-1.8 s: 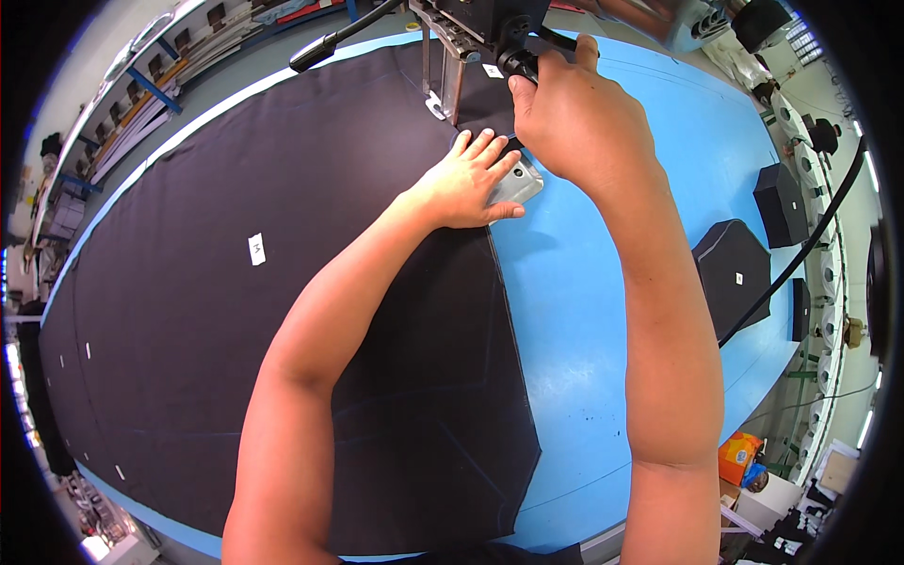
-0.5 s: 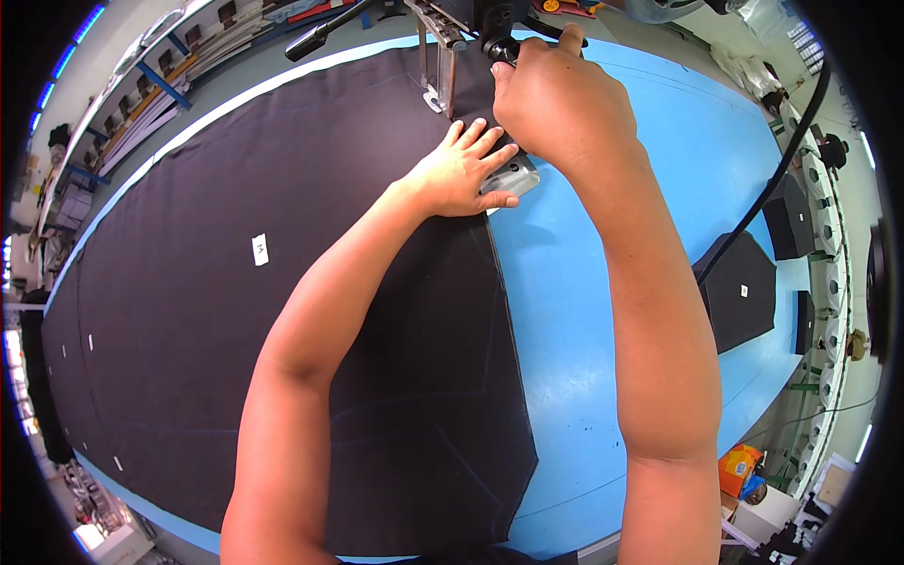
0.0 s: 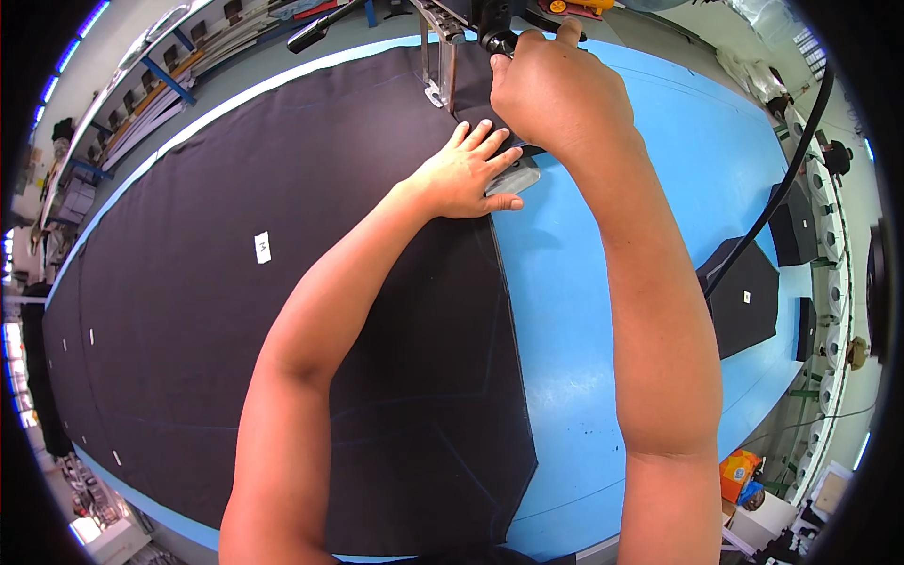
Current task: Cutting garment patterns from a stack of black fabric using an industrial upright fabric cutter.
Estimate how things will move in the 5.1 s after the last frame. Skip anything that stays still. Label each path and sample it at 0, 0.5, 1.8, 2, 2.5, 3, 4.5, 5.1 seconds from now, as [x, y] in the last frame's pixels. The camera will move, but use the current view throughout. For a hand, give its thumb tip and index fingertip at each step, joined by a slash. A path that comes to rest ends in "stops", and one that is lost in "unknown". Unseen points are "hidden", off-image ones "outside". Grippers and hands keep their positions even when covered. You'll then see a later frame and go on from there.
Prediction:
upright electric fabric cutter: [463, 25] [456, 18] [441, 11] [440, 11] [434, 7] [429, 4] [402, 12] [387, 9]
left hand: [519, 208]/[517, 149] [520, 208]/[518, 149] [513, 176]/[506, 129] [513, 173]/[503, 125] [511, 174]/[506, 126] [512, 177]/[506, 126] [515, 182]/[507, 130] unknown
right hand: [506, 57]/[542, 55] [499, 50]/[535, 47] [479, 37]/[512, 36] [476, 38]/[508, 37] [472, 25]/[502, 34] [472, 27]/[492, 34] [458, 14]/[460, 12] [432, 0]/[447, 1]

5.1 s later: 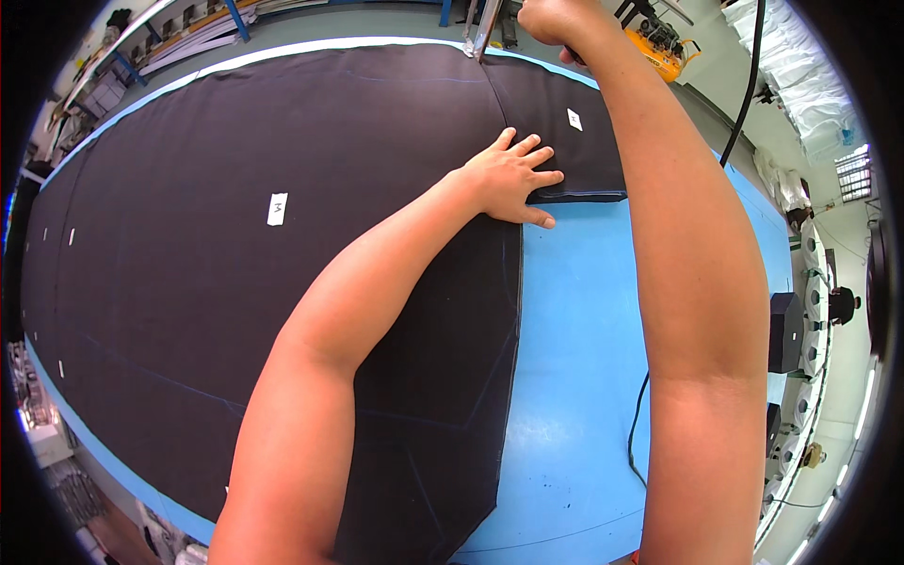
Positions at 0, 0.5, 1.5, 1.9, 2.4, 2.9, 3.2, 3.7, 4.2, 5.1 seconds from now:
upright electric fabric cutter: [490, 14] outside outside stops
tapered black cut fabric stack: [565, 130] [565, 130] [565, 130] [575, 134] [568, 130] [678, 221] [732, 260] [751, 272] stops
right hand: [540, 24]/[551, 30] outside [630, 197]/[619, 213] [592, 148]/[587, 164] [584, 149]/[581, 160] [714, 234]/[710, 235] [748, 281]/[751, 287] [720, 307]/[734, 277] [722, 403]/[739, 390] [565, 527]/[583, 500]

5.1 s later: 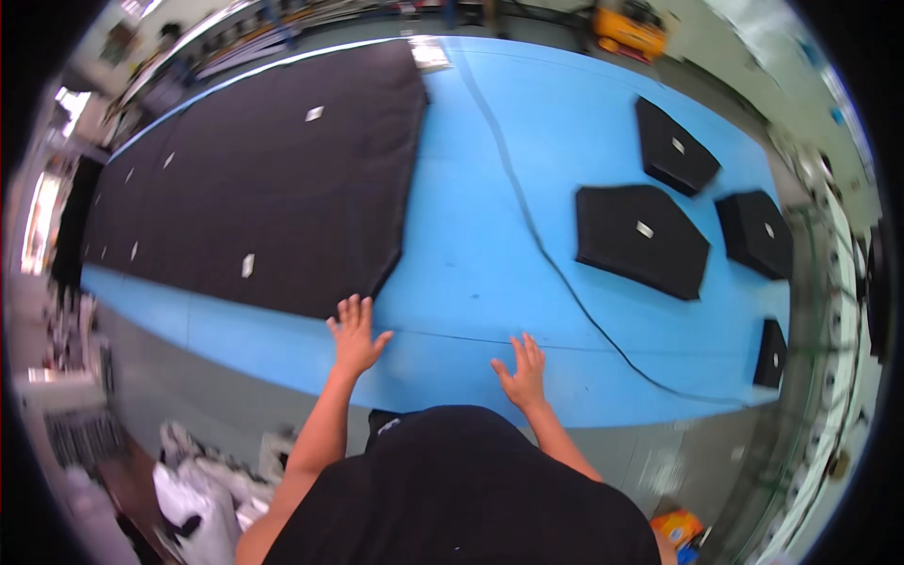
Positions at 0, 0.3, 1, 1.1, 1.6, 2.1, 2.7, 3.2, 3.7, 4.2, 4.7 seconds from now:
upright electric fabric cutter: [417, 21] [417, 21] [417, 21] [417, 21] [417, 21] [417, 21] [422, 24] [496, 14] [541, 48] [540, 49] [539, 65]
black power cord: [537, 240] [537, 240] [537, 240] [537, 240] [537, 240] [537, 240] [537, 240] [537, 240] [537, 240] [543, 256] [490, 320]
left hand: [388, 333]/[363, 299] [375, 297]/[355, 269] [365, 268]/[357, 235] [363, 256]/[355, 224] [363, 252]/[359, 219] [356, 258]/[348, 226] [348, 269]/[340, 237] [348, 253]/[338, 225] [533, 314]/[545, 288] [557, 296]/[564, 288] [533, 428]/[539, 421]
right hand: [496, 361]/[518, 339] [548, 356]/[573, 341] [457, 364]/[490, 357] [456, 363]/[492, 358] [455, 372]/[492, 368] [420, 106]/[442, 86] [452, 9]/outside [506, 47]/[520, 34] [533, 105]/[552, 98] [535, 118]/[554, 113] [505, 138]/[533, 137]

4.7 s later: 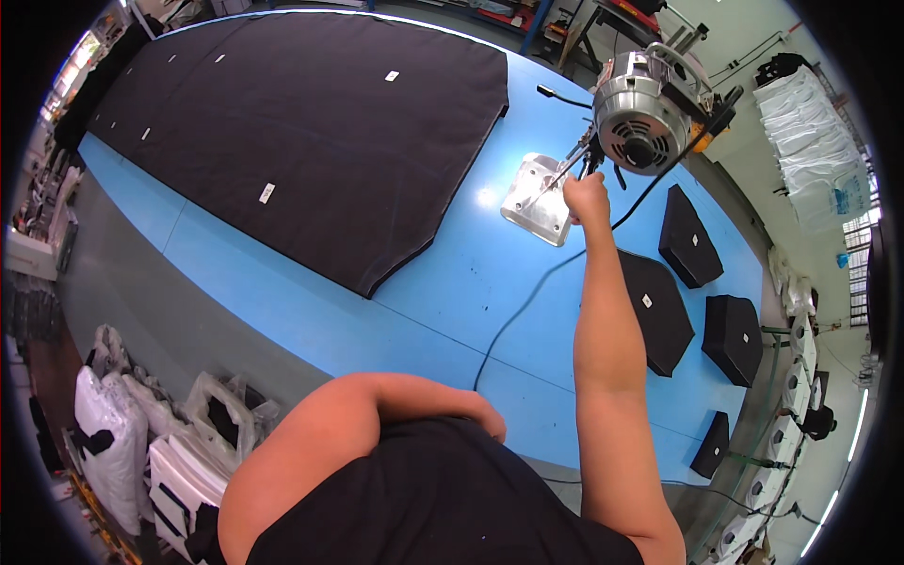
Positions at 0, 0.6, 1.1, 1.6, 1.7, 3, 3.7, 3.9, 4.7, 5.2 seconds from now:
upright electric fabric cutter: [621, 130] [582, 224] [555, 320] [560, 353] [559, 360] [565, 359] [541, 362] [535, 364] [573, 341] [558, 329]
black power cord: [497, 336] [451, 425] [539, 492] stops
left hand: [492, 450]/[497, 445] [430, 450]/[454, 453] [365, 379]/[371, 364] [336, 360]/[333, 350] [331, 354]/[327, 347] [322, 314]/[325, 314] [457, 434]/[481, 402] [492, 415]/[519, 369] [346, 239]/[348, 248] [367, 239]/[367, 242]
right hand: [568, 178]/[590, 187] [556, 290]/[577, 291] [525, 368]/[541, 362] [513, 394]/[533, 377] [513, 403]/[531, 381] [538, 390]/[560, 395] [529, 373]/[553, 353] [530, 375]/[553, 346] [560, 374]/[574, 350] [555, 363]/[562, 342]

